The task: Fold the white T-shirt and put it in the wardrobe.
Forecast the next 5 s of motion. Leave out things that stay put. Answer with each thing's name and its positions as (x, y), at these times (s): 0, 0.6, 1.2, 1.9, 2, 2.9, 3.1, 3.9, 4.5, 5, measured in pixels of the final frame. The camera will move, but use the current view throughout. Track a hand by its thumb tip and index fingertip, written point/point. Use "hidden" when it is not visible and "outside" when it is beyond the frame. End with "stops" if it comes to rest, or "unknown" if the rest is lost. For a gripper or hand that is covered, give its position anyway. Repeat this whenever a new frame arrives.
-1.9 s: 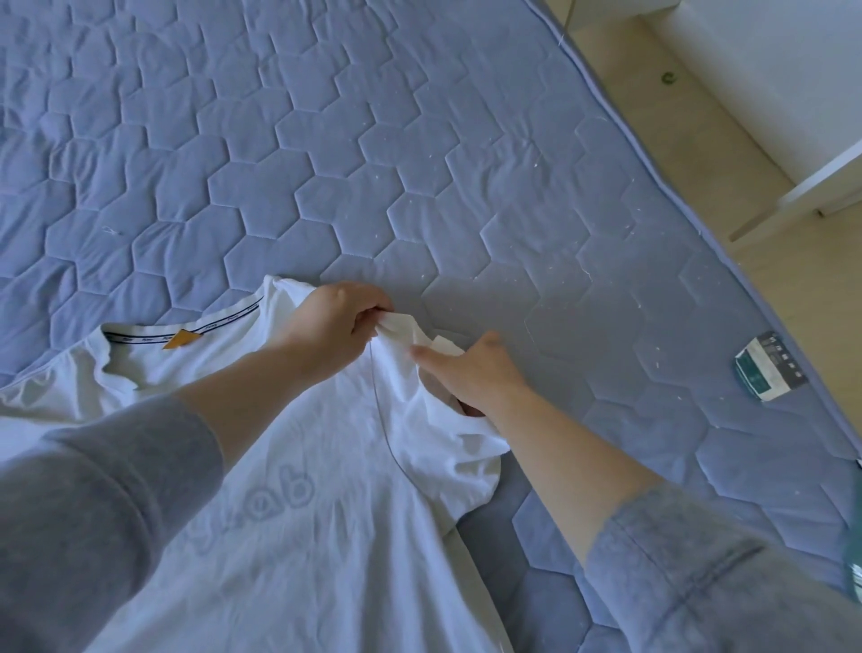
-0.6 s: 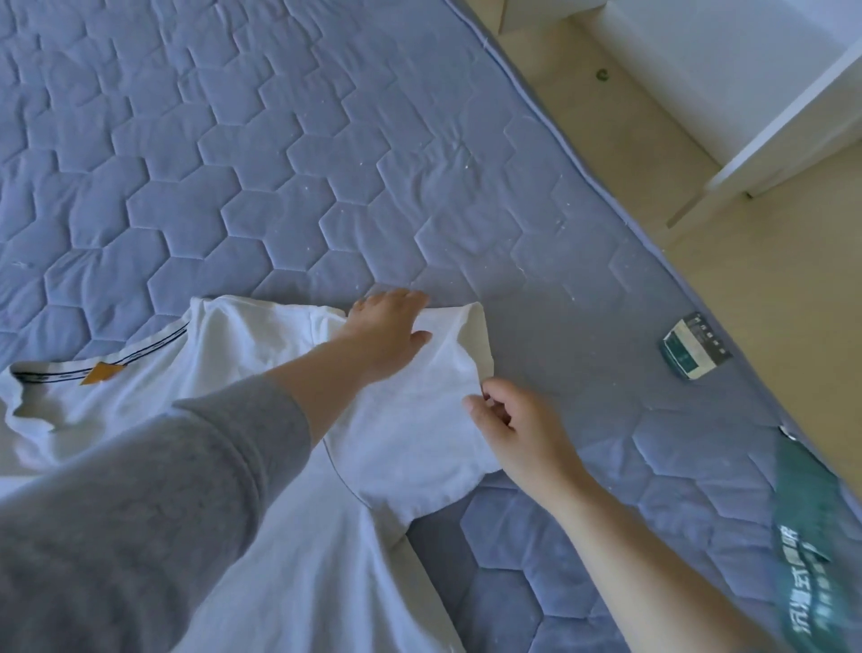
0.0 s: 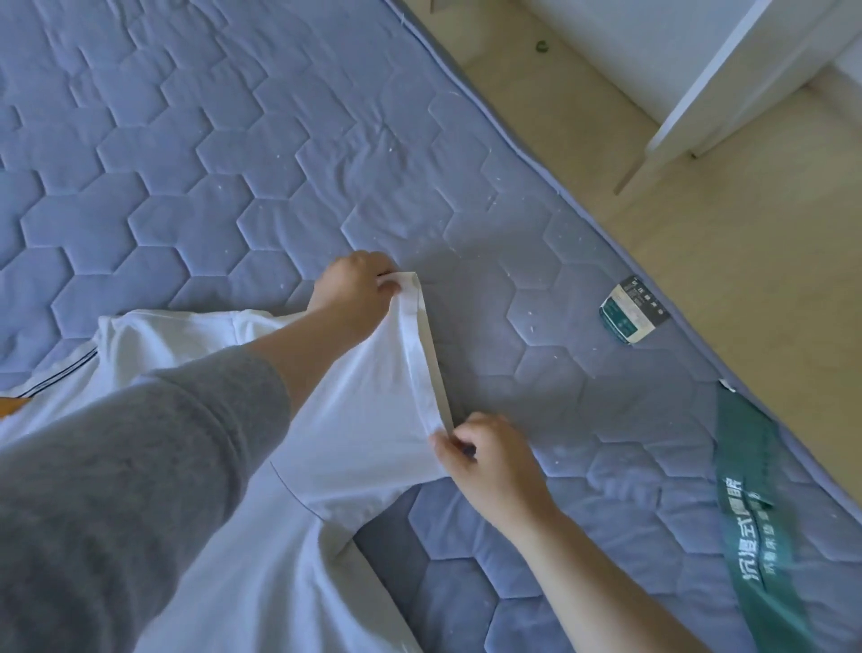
white T-shirt: (263, 525) (149, 597) outside outside outside (29, 646) (9, 647) outside outside outside
left hand: (389, 279)/(392, 288) (328, 274)/(340, 279) (12, 438)/(21, 398) (29, 561)/(43, 538) outside outside outside outside outside outside
right hand: (437, 430)/(479, 468) (444, 463)/(459, 474) (182, 648)/(187, 652) (227, 535)/(231, 528) (206, 483)/(208, 461) (198, 400)/(204, 360) (192, 376)/(195, 353) (154, 313)/(139, 308) (213, 583)/(183, 605) outside

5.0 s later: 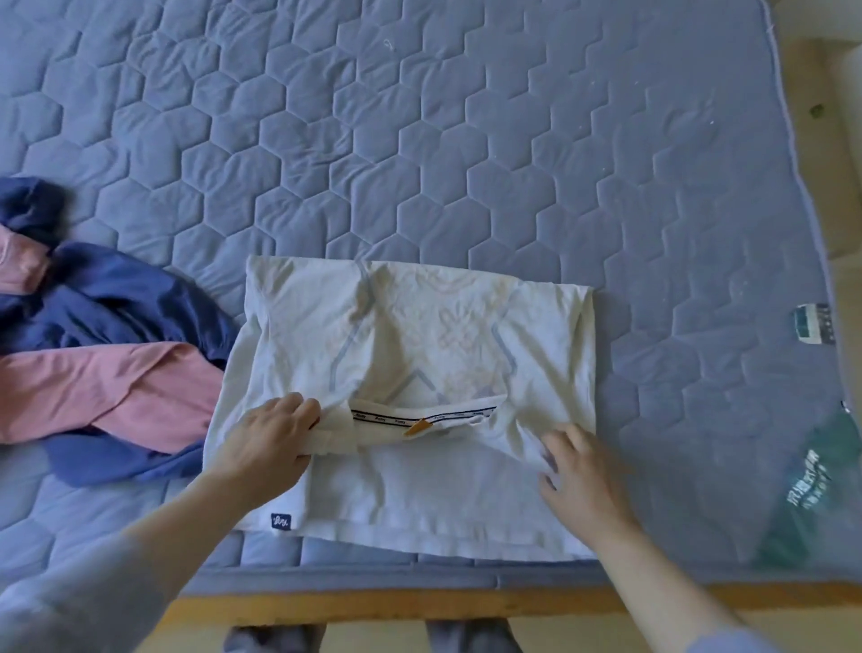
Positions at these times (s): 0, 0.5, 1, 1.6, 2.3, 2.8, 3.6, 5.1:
white T-shirt: (411, 397) (412, 404) (412, 399) (378, 396) (398, 400) (412, 407) (397, 410) (487, 408)
left hand: (309, 444)/(309, 426) (328, 500)/(319, 482) (220, 484)/(207, 474) (172, 516)/(155, 537) (276, 535)/(299, 496) (252, 522)/(284, 506) (479, 528)/(485, 500) (568, 317)/(576, 282)
right hand: (547, 486)/(550, 469) (498, 515)/(493, 480) (381, 454)/(378, 448) (300, 466)/(302, 459) (369, 543)/(372, 516) (402, 530)/(394, 539) (584, 524)/(599, 519) (566, 448)/(583, 456)

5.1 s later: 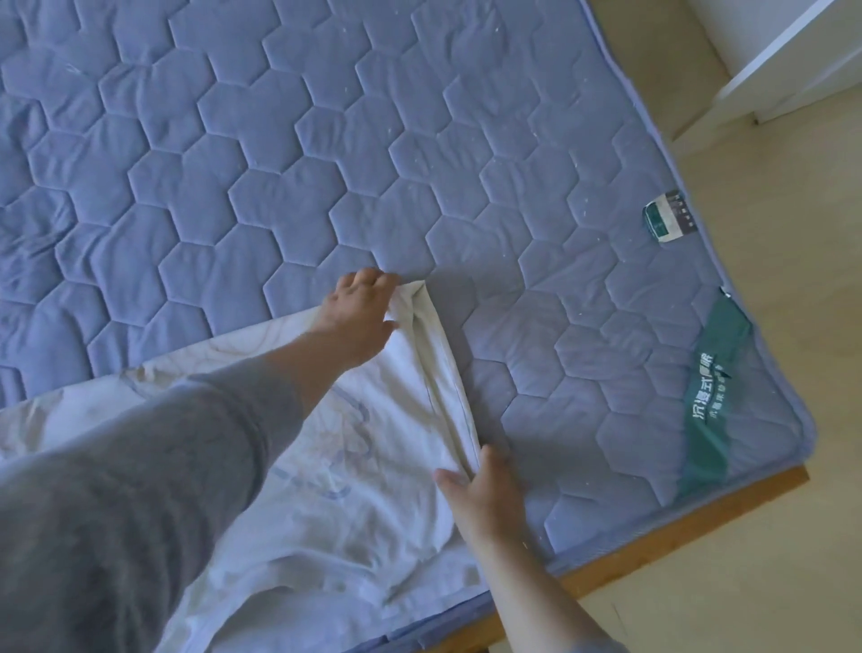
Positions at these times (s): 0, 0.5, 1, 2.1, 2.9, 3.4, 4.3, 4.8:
white T-shirt: (323, 471) (345, 458) (355, 458) (217, 571) (36, 582) (88, 549) (111, 535) (136, 538)
left hand: (396, 319)/(394, 275) (408, 314)/(402, 288) (408, 290)/(397, 296) (273, 283)/(250, 294) outside outside (2, 537)/outside (27, 582)/(23, 592)
right hand: (443, 465)/(469, 461) (436, 477)/(462, 457) (463, 487)/(488, 510) (410, 575)/(423, 571) outside outside (77, 601)/(77, 608) (227, 537)/(242, 495)

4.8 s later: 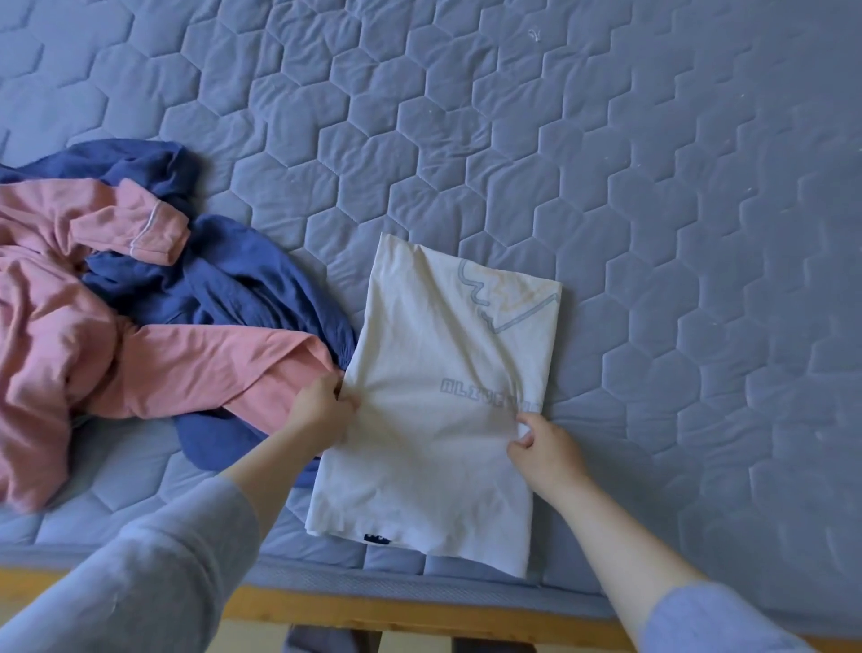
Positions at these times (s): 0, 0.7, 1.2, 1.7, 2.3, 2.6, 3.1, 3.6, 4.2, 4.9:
white T-shirt: (438, 404) (439, 411) (482, 367) (512, 314) (526, 319) (509, 358) (495, 379) (491, 378) stops
left hand: (348, 393)/(348, 399) (395, 271)/(381, 291) (466, 213)/(466, 216) (476, 154)/(473, 159) (449, 203)/(474, 198) (427, 277)/(420, 305) (405, 393)/(395, 384) (395, 373)/(374, 365) (396, 396)/(376, 411) (445, 328)/(406, 339)
right hand: (513, 442)/(515, 415) (525, 314)/(534, 330) (608, 272)/(604, 275) (639, 222)/(632, 231) (694, 254)/(665, 265) (623, 348)/(617, 354) (554, 458)/(571, 431) (553, 445)/(593, 422) (500, 462)/(487, 453) (557, 382)/(561, 392)

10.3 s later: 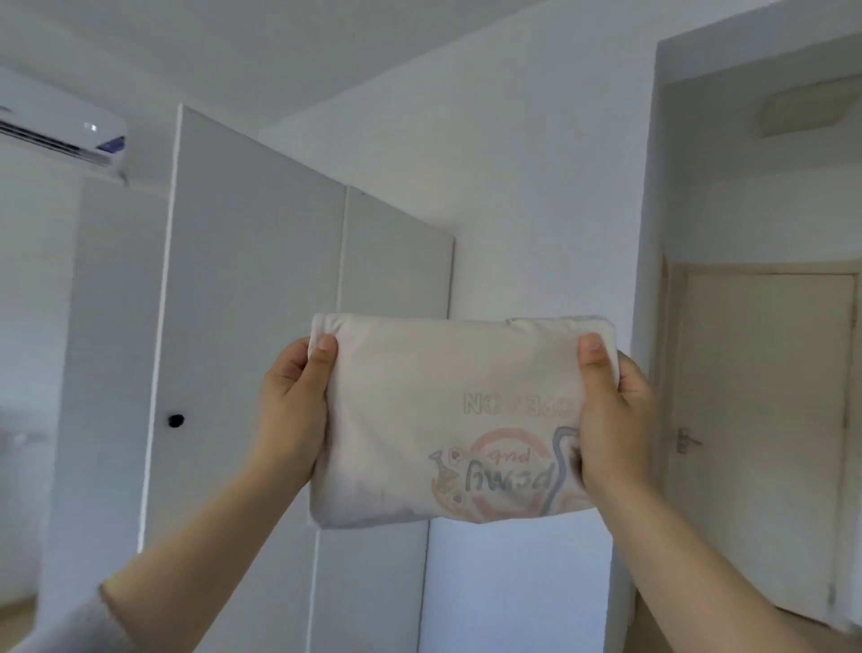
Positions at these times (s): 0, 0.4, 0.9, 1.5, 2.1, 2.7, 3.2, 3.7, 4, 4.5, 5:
white T-shirt: (455, 420) (327, 414) (122, 397) (52, 369) outside outside (93, 336) (195, 340) (247, 334) (282, 343) (254, 340)
left hand: (327, 337)/(339, 369) (197, 344)/(202, 376) outside outside outside outside (36, 313)/(45, 324) (168, 317)/(171, 326) (220, 311)/(225, 319) (262, 322)/(261, 331) (259, 329)/(266, 324)
right hand: (594, 337)/(575, 379) (430, 341)/(417, 377) (239, 324)/(236, 361) (149, 302)/(153, 334) (5, 293)/(12, 324) (43, 297)/(52, 320) (139, 300)/(144, 318) (226, 310)/(232, 326) (273, 303)/(281, 319) (301, 324)/(313, 330) (240, 344)/(249, 331)

